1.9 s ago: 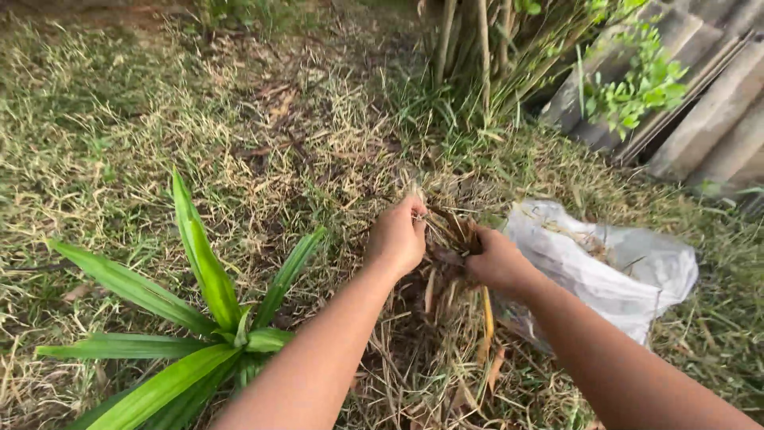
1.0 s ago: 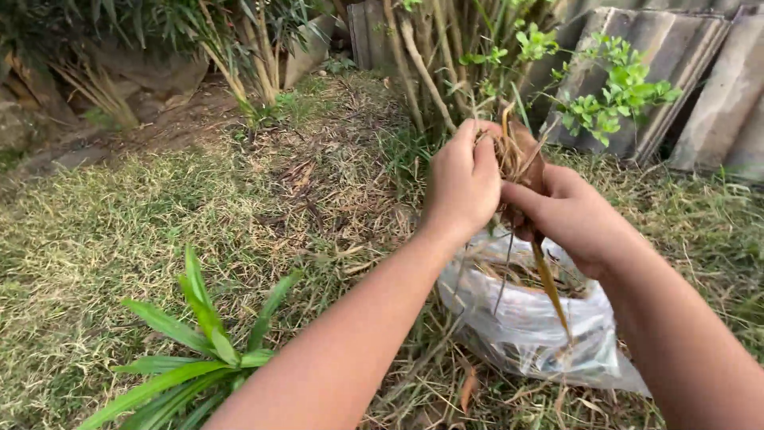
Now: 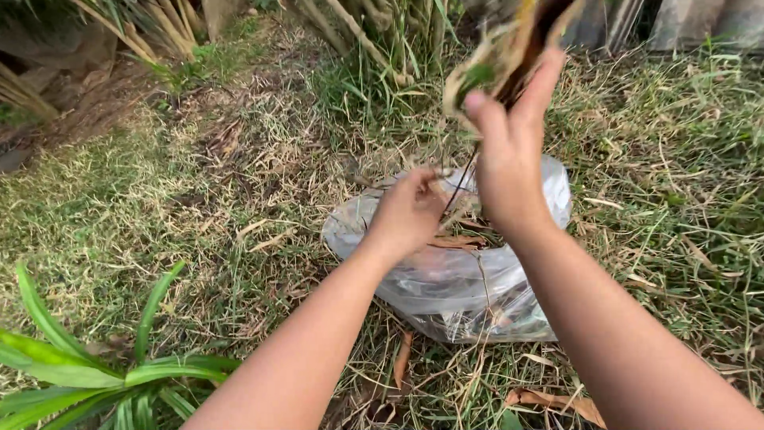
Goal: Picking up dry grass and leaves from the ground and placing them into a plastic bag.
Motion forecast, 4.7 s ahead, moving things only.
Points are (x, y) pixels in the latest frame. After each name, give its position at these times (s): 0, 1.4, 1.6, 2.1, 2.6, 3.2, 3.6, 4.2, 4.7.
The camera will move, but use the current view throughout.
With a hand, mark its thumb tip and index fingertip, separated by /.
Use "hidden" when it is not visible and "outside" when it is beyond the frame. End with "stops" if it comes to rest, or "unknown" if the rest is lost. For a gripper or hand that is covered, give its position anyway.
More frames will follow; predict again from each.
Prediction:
translucent white plastic bag: (451, 265) (451, 265) (468, 269) (474, 267) (472, 266) (473, 265) (488, 269) (482, 263) (476, 246)
bunch of dry brown leaves: (507, 60) (471, 242) (481, 257) (483, 254) (459, 265) (475, 275) (424, 240) stops
left hand: (439, 198)/(437, 177) (469, 298)/(476, 244) (455, 352)/(467, 275) (458, 273)/(466, 243) (431, 324)/(474, 273) (472, 286)/(476, 258) (425, 248)/(442, 224) (361, 234)/(292, 219) (394, 217)/(374, 168)
right hand: (484, 109)/(540, 53) (471, 259)/(463, 217) (525, 275)/(511, 235) (506, 250)/(517, 248) (526, 240)/(532, 184) (462, 240)/(461, 211) (500, 270)/(498, 256) (519, 198)/(532, 147) (519, 159)/(529, 127)

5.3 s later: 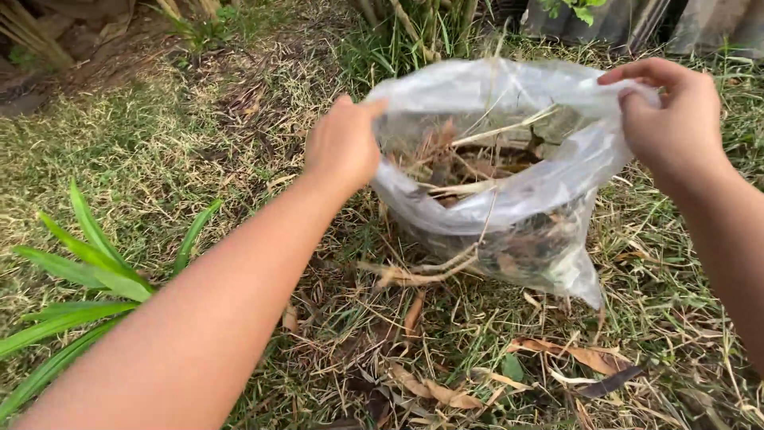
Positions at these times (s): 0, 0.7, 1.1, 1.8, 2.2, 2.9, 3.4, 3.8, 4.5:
translucent white plastic bag: (501, 179) (485, 201) (502, 206) (516, 211) (486, 218) (484, 219) (439, 206) (459, 189) (459, 189)
left hand: (374, 147)/(396, 124) (422, 187)/(348, 169) (398, 207)/(392, 162) (404, 199)/(393, 154) (426, 197)/(453, 167) (439, 248)/(443, 186) (409, 218)/(401, 183) (442, 150)/(464, 150) (603, 226)/(588, 199)
right hand: (613, 105)/(595, 88) (471, 230)/(464, 156) (481, 245)/(488, 230) (495, 231)/(509, 236) (492, 222)/(485, 160) (612, 176)/(576, 164) (521, 202)/(518, 159) (634, 129)/(626, 99) (641, 229)/(636, 223)

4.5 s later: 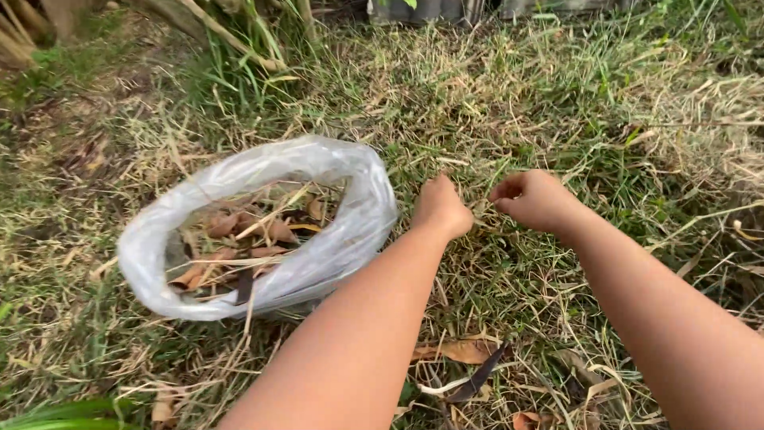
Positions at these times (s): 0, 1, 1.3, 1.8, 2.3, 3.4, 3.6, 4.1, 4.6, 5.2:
translucent white plastic bag: (260, 229) (260, 229) (260, 229) (260, 229) (260, 229) (310, 240) (306, 240) (327, 233) (405, 202) (435, 226)
small bunch of dry grass and leaves: (483, 203) (476, 200) (481, 168) (438, 61) (231, 76) (301, 240) (304, 238) (289, 232) (289, 232) (399, 255)
left hand: (461, 213)/(444, 188) (454, 210)/(455, 202) (452, 195)/(451, 187) (402, 106)/(412, 91) (217, 126)/(241, 104) (251, 305)/(268, 219) (281, 278)/(281, 235) (362, 288)/(364, 213) (403, 276)/(400, 254) (424, 229)/(419, 202)
right hand: (497, 206)/(494, 199) (484, 219)/(482, 197) (487, 183)/(488, 168) (448, 59)/(450, 37) (242, 82)/(238, 56) (350, 280)/(339, 262) (339, 273)/(331, 255) (383, 233)/(414, 172) (483, 127)/(478, 97) (532, 184)/(515, 104)

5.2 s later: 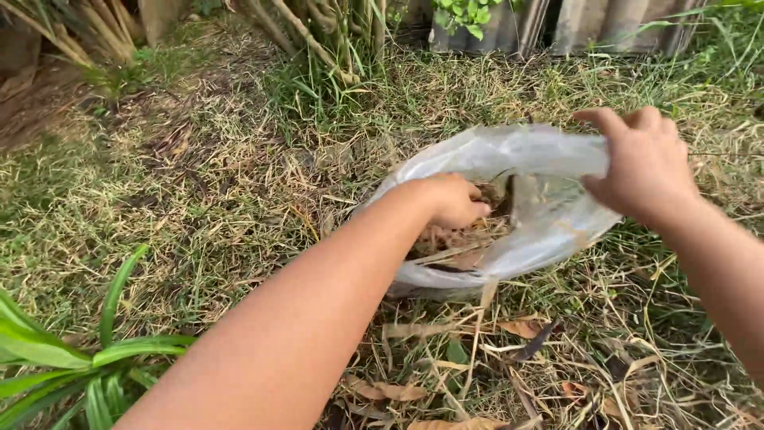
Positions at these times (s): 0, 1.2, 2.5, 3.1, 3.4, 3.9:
translucent white plastic bag: (495, 213) (434, 222) (448, 233) stops
small bunch of dry grass and leaves: (472, 227) (453, 231) stops
large clump of dry grass: hidden (750, 175) outside outside outside (701, 243)
handful of dry grass stalks: hidden hidden hidden (722, 40) (586, 69) (495, 96)
left hand: (486, 214)/(479, 195) (414, 217)/(409, 210) (682, 238)/(661, 180) outside/(674, 24) (600, 94)/(604, 116) (496, 94)/(513, 96)
right hand: (580, 185)/(572, 122) (469, 228)/(466, 201) outside outside (670, 91)/outside (668, 222)/(701, 181)

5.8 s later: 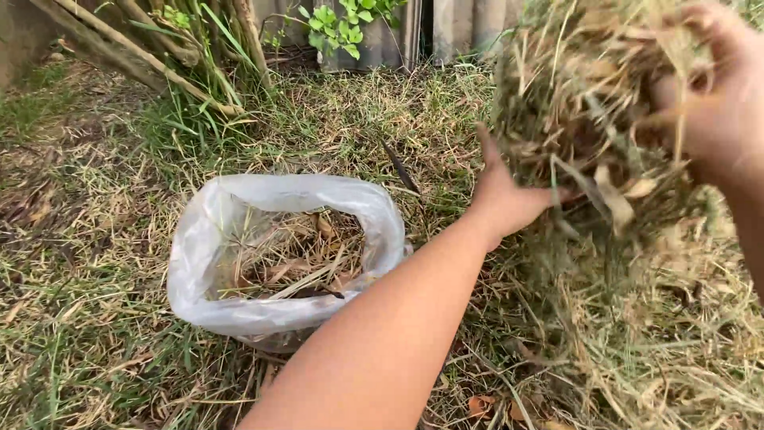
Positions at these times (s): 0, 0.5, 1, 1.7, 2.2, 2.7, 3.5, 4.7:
translucent white plastic bag: (286, 257) (286, 257) (286, 257) (286, 257) (286, 257) (323, 264) (284, 257) (294, 251)
large clump of dry grass: (597, 113) (589, 133) (569, 184) (569, 184) (569, 184) (569, 184) (569, 184) hidden
handful of dry grass stalks: (519, 155) (404, 172) (464, 145) (328, 63) (293, 135) (334, 254) (299, 247) (280, 239)
left hand: (568, 189)/(481, 127) (448, 182)/(439, 162) (466, 154)/(475, 144) (311, 52)/(316, 37) (278, 130)/(295, 143) (295, 276)/(283, 218) (270, 251)/(250, 225) (270, 191)/(291, 160)

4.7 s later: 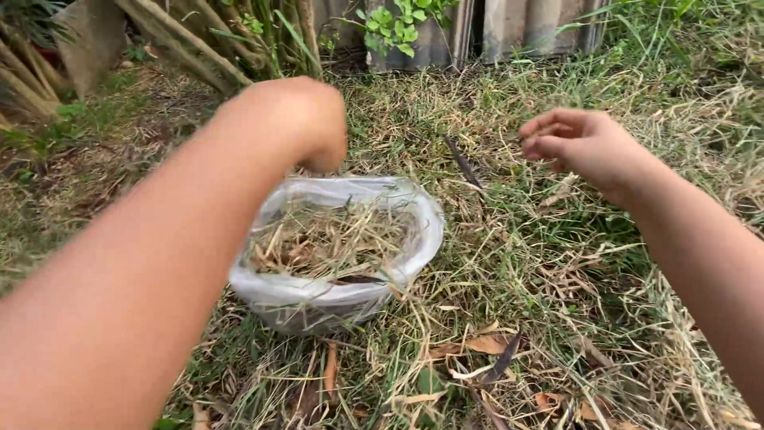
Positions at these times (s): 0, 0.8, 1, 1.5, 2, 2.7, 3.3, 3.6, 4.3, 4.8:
translucent white plastic bag: (337, 253) (337, 253) (337, 253) (337, 253) (337, 253) (337, 253) (337, 253) (312, 266) (319, 247) (319, 247)
tuft of dry grass and leaves: hidden (496, 189) (496, 189) (506, 189) (494, 148) (321, 169) (294, 245) (318, 228) stops
long dark seed pod: (462, 161) (462, 161) (462, 161) (465, 134) (465, 156) (464, 194) (464, 194) (464, 194) hidden hidden
left hand: (321, 177)/(339, 147) (462, 230)/(469, 183) (462, 236)/(471, 202) (472, 187)/(474, 190) (452, 148)/(458, 146) (338, 165)/(352, 162) (325, 272)/(317, 236) (276, 291)/(264, 273) (314, 206)/(313, 189) (454, 332)/(450, 285)
right hand: (529, 147)/(521, 139) (490, 243)/(503, 197) (490, 254)/(494, 214) (506, 208)/(507, 194) (521, 130)/(519, 140) (589, 77)/(582, 70) (358, 240)/(341, 230) (389, 249)/(401, 237) (486, 143)/(483, 114) (486, 334)/(460, 292)

